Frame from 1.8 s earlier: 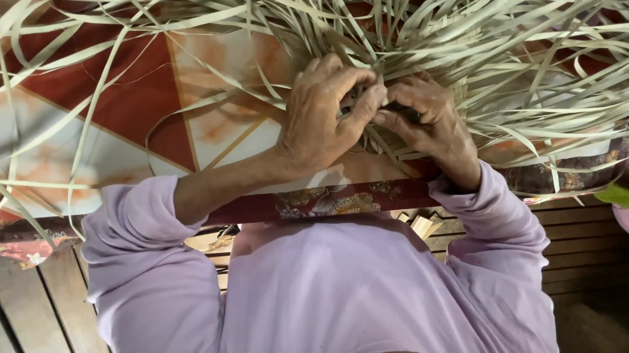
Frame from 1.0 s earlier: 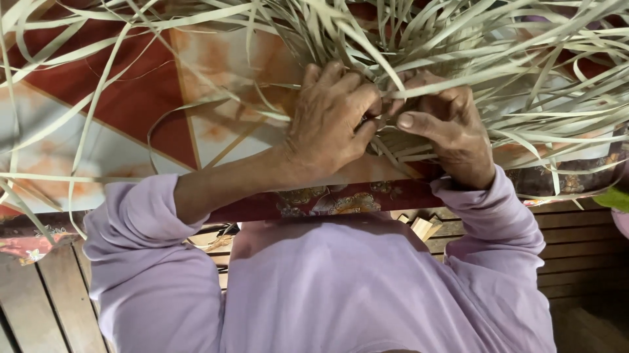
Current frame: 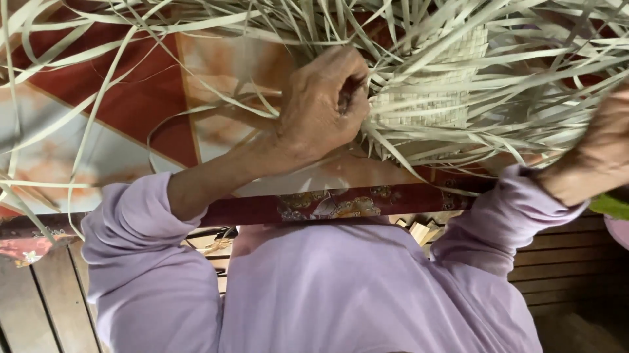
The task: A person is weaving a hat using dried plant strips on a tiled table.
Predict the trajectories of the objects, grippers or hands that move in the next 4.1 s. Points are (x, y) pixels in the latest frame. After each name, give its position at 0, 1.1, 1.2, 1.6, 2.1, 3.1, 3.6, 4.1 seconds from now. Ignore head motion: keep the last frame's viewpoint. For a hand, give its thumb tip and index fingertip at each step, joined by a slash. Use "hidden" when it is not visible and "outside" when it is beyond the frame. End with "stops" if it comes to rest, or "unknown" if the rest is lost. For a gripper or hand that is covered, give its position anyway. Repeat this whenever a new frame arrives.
left hand: (356, 83)/(357, 90) (370, 68)/(363, 61) (381, 91)/(368, 81) (327, 78)/(353, 69) (383, 99)/(358, 105) (359, 113)/(359, 116) (356, 116)/(355, 116) (353, 111)/(355, 117)
right hand: outside/(602, 84) (432, 127)/(436, 127) (413, 117)/(416, 100) (403, 110)/(407, 98) (392, 122)/(387, 115) (409, 70)/(395, 84) (400, 68)/(417, 68) (382, 101)/(388, 104)

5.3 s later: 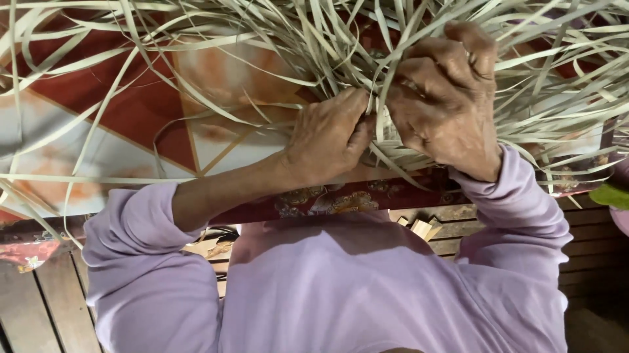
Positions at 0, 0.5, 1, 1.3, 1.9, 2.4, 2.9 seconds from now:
left hand: (371, 124)/(366, 109) (364, 118)/(373, 107) (378, 115)/(372, 132) (373, 122)/(364, 122) (377, 113)/(374, 101) (370, 103)/(364, 91) (393, 130)/(385, 94)
right hand: (408, 71)/(397, 83) (389, 99)/(394, 95) (385, 128)/(382, 130) (369, 163)/(361, 162) (402, 127)/(400, 115) (380, 131)/(389, 114) (385, 127)/(380, 117)

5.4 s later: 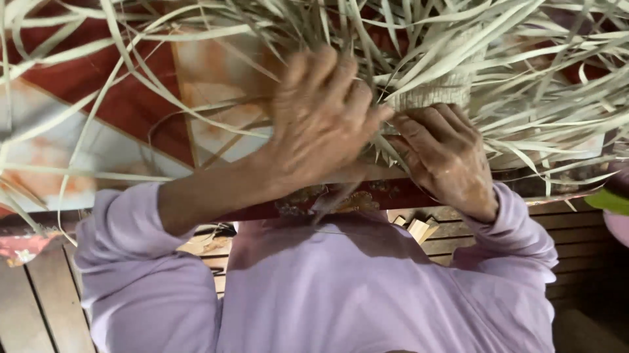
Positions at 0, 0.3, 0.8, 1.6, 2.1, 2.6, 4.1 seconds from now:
left hand: (368, 87)/(354, 86) (365, 113)/(358, 109) (356, 109)/(351, 114) (349, 110)/(358, 116) (354, 107)/(354, 99) (355, 102)/(351, 107) (371, 97)/(353, 107)
right hand: (383, 137)/(391, 118) (394, 136)/(383, 119) (383, 132)/(384, 110) (369, 113)/(376, 101) (375, 108)/(380, 101) (369, 110)/(386, 103) (367, 113)/(369, 108)

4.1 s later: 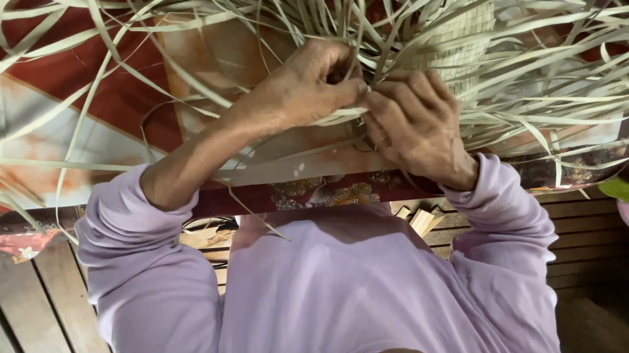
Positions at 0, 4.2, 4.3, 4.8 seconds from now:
partly woven straw hat with loose strips: (425, 75) (431, 78) (428, 79) (425, 96)
left hand: (369, 86)/(350, 99) (371, 99)/(360, 107) (375, 106)/(370, 112) (370, 100)/(367, 113)
right hand: (364, 104)/(366, 98) (400, 115)/(414, 88) (382, 122)/(396, 99) (375, 146)/(374, 127)

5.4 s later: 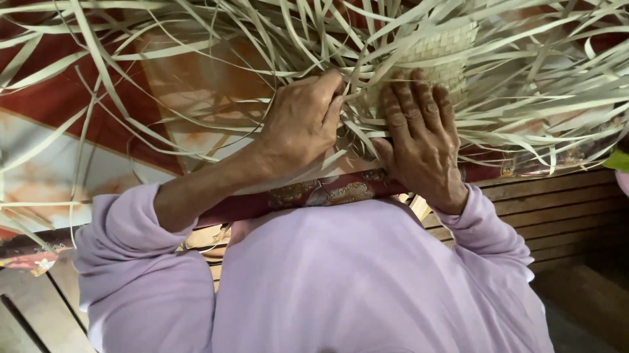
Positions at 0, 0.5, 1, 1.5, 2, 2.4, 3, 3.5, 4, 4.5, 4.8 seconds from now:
left hand: (341, 99)/(335, 106) (339, 100)/(339, 106) (341, 109)/(340, 108) (339, 110)/(347, 110) (345, 111)/(346, 118) (350, 113)/(352, 118) (352, 117)/(358, 116) (351, 119)/(357, 123) (352, 112)/(364, 122) (363, 114)/(366, 118) (361, 115)/(362, 122)
right hand: (370, 140)/(388, 86) (375, 140)/(387, 96) (387, 151)/(383, 129) (356, 129)/(356, 116) (373, 123)/(380, 119) (365, 134)/(364, 130) (379, 112)/(372, 115) (395, 115)/(399, 116) (362, 131)/(365, 122) (401, 130)/(393, 121) (383, 129)/(391, 132)

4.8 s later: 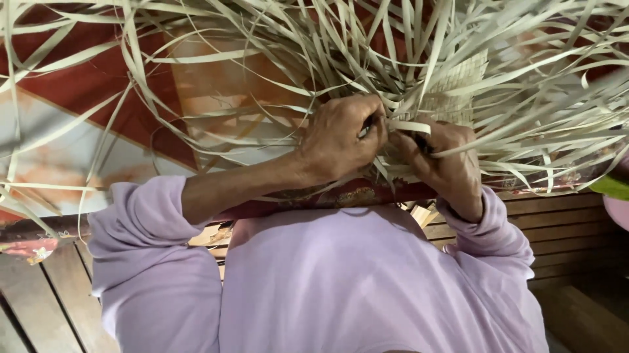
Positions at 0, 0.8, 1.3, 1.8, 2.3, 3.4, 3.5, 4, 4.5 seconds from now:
left hand: (379, 123)/(379, 130) (387, 132)/(392, 124) (374, 130)/(376, 135) (379, 113)/(385, 118) (379, 114)/(388, 113) (378, 110)/(372, 108) (378, 106)/(375, 105) (378, 7)/(391, 5) (397, 28)/outside
right hand: (398, 138)/(405, 143) (405, 129)/(400, 133) (412, 133)/(416, 125) (398, 137)/(400, 132) (437, 195)/(466, 147) (377, 145)/(385, 122) (376, 146)/(383, 124) (383, 141)/(385, 118) (393, 142)/(402, 108)

